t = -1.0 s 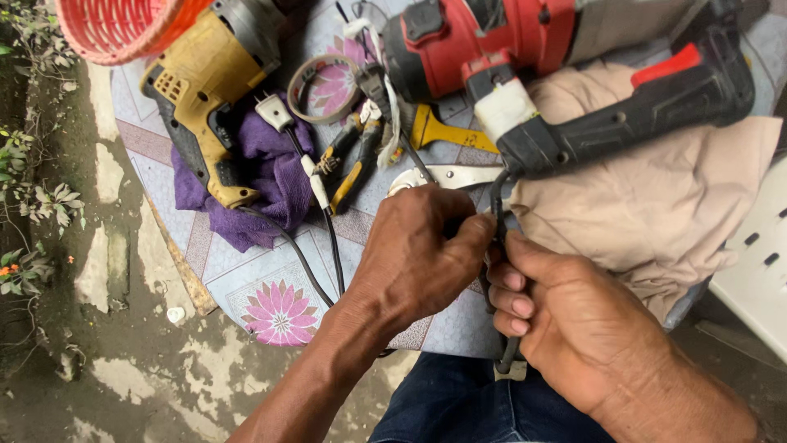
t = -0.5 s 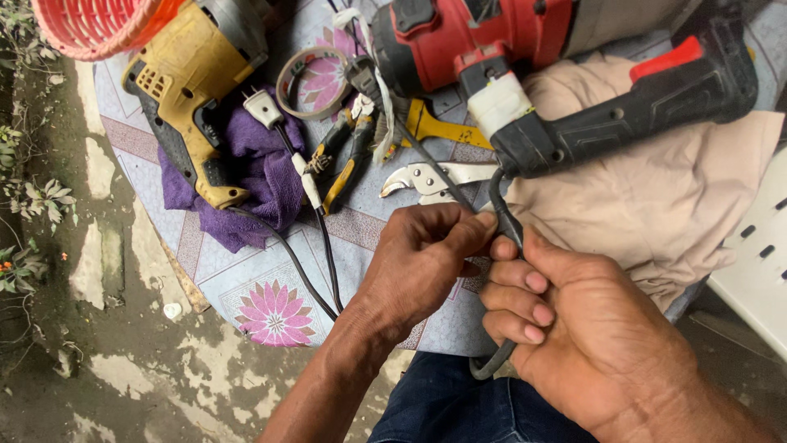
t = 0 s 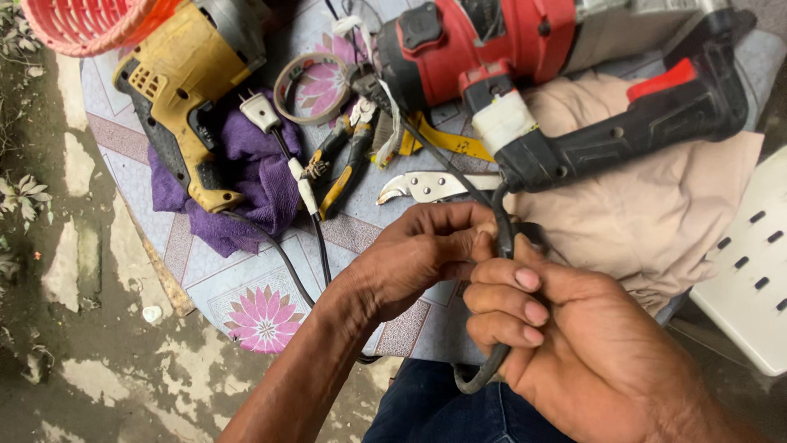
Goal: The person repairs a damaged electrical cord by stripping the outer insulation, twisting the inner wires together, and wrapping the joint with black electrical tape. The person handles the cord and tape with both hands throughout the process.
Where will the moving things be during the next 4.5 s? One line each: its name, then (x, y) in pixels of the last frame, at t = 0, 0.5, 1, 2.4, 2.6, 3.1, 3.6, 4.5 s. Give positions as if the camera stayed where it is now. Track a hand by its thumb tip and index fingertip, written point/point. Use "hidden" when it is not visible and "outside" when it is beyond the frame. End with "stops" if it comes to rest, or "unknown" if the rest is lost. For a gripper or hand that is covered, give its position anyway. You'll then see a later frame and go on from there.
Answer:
thick black power cord: (505, 246) (497, 240) (513, 329) (495, 248) (505, 244) (516, 239) (512, 245) (520, 335)
black electrical tape roll: (529, 234) (544, 224) (550, 231) hidden hidden hidden (543, 239) hidden
left hand: (490, 236)/(500, 239) (487, 230)/(500, 219) (550, 196)/(532, 212) (486, 217)/(468, 231) (487, 216)/(478, 234) (488, 221)/(498, 247) (499, 225)/(508, 235) (580, 205)/(538, 198)
right hand: (507, 252)/(504, 248) (522, 234)/(496, 251) (502, 260)/(487, 260) (507, 235)/(487, 253) (516, 232)/(504, 252) (523, 228)/(504, 246) (527, 243)/(502, 238) (511, 264)/(521, 238)

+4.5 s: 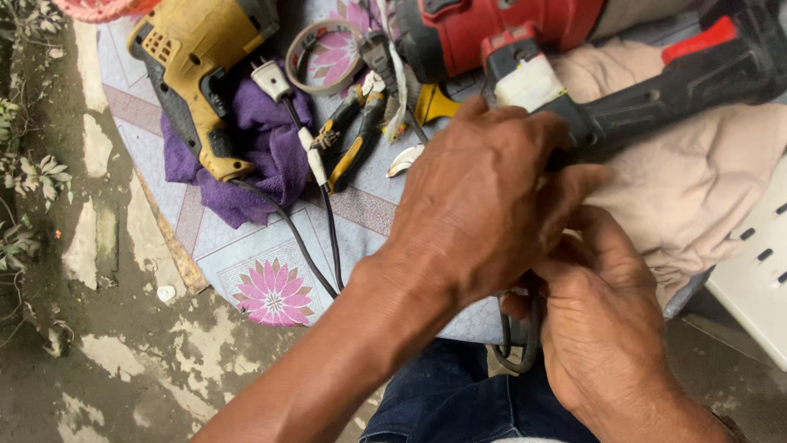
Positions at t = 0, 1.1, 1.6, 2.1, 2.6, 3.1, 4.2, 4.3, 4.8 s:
thick black power cord: (534, 314) (524, 221) (537, 221) (535, 216) (530, 233) (532, 234) (547, 217) (551, 217) (543, 208)
black electrical tape roll: hidden hidden hidden (564, 213) (582, 182) (530, 174) hidden hidden (573, 207)
left hand: (601, 171)/(556, 167) (512, 177)/(501, 201) (509, 196)/(520, 226) (521, 197)/(539, 202) (529, 137)/(531, 125) (521, 134)/(521, 129) (517, 180)/(510, 211) (516, 182)/(517, 214) (526, 205)/(540, 201)
right hand: (527, 241)/(538, 215) (534, 214)/(519, 220) (551, 211)/(522, 226) (551, 221)/(523, 226) (545, 240)/(540, 201) (551, 225)/(525, 224) (553, 202)/(535, 222) (556, 199)/(538, 219) (564, 210)/(530, 214)

